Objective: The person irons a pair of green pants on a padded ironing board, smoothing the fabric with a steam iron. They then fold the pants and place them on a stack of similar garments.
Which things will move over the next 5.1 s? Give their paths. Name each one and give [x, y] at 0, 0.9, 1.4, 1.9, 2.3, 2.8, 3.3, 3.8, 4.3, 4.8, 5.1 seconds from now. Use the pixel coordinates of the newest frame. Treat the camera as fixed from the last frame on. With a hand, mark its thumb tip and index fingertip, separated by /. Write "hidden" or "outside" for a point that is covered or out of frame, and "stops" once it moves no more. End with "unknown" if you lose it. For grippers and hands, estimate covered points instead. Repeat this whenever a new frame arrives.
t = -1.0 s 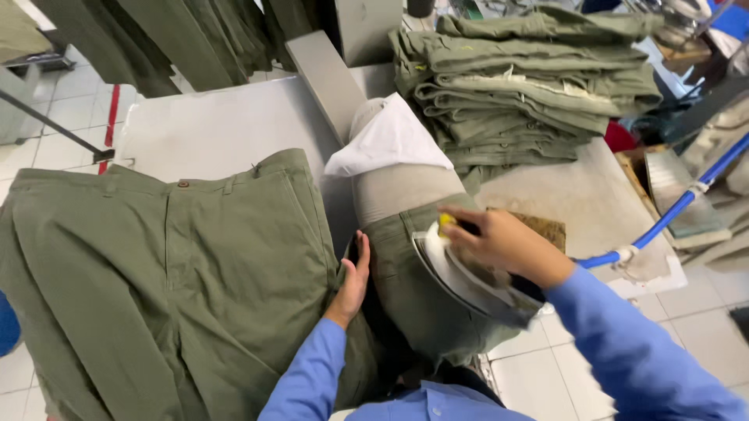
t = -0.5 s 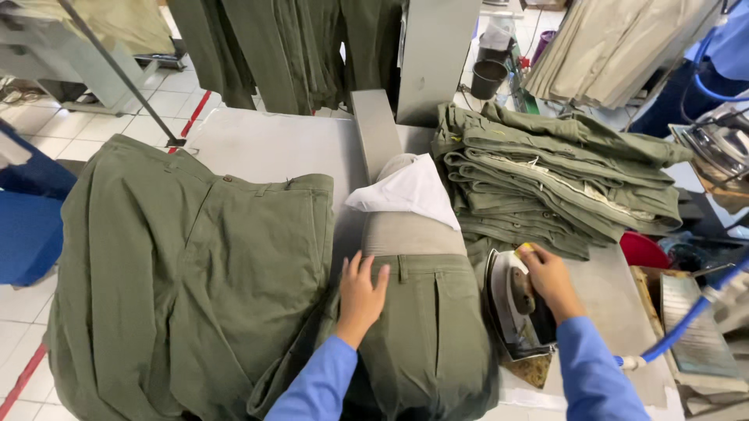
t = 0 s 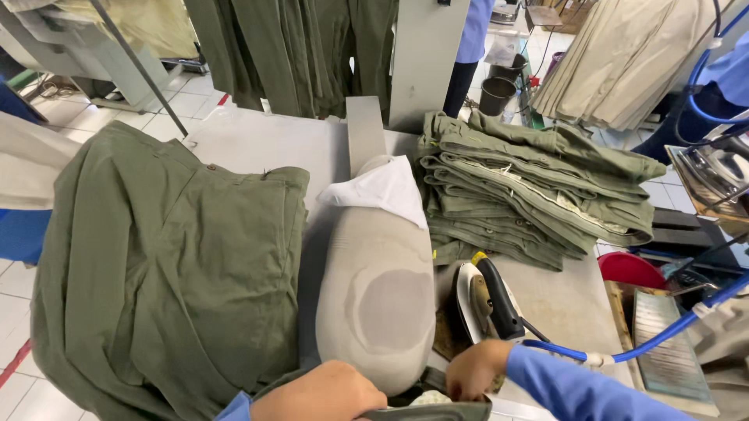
steam iron with blue hose: [489, 302] [489, 302] [489, 302] [489, 302] [484, 296] [484, 313] [398, 279] [488, 317] [497, 318] [487, 318] [490, 332]
green pants: [404, 412] [355, 415] [374, 365] [343, 357] [375, 342] [370, 339] [363, 345] [371, 354] outside [378, 345] [375, 341]
left hand: outside [362, 408]/[363, 419] [365, 386]/[369, 380] [373, 340]/[375, 330] [372, 308]/[370, 305] [374, 307]/[372, 305] [323, 253]/[325, 250] [304, 351]/[308, 348] outside [318, 271]/[310, 275] [322, 272]/[318, 274]
right hand: [464, 406]/[463, 412] [385, 416]/[372, 399] [398, 335]/[399, 324] [408, 315]/[416, 296] [442, 281]/[464, 265] [492, 287]/[496, 275] [358, 277]/[361, 263] [481, 287]/[489, 279] [429, 418]/[428, 414] [472, 293]/[494, 287] [482, 299]/[492, 288]

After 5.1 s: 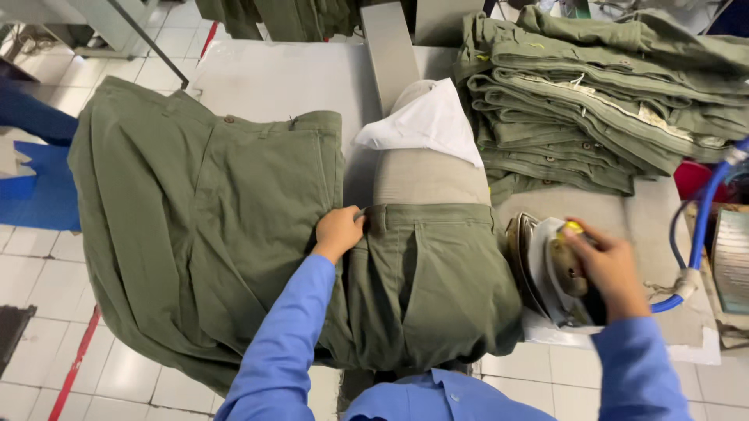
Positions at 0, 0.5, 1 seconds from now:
steam iron with blue hose: [562, 271] [450, 235] [546, 243]
green pants: [431, 287] [404, 294] [428, 285]
left hand: [362, 220]/[358, 222] [344, 206]/[350, 211] [375, 214]/[367, 208]
right hand: [551, 236]/[559, 222] [411, 229]/[413, 208] [537, 200]/[548, 194]

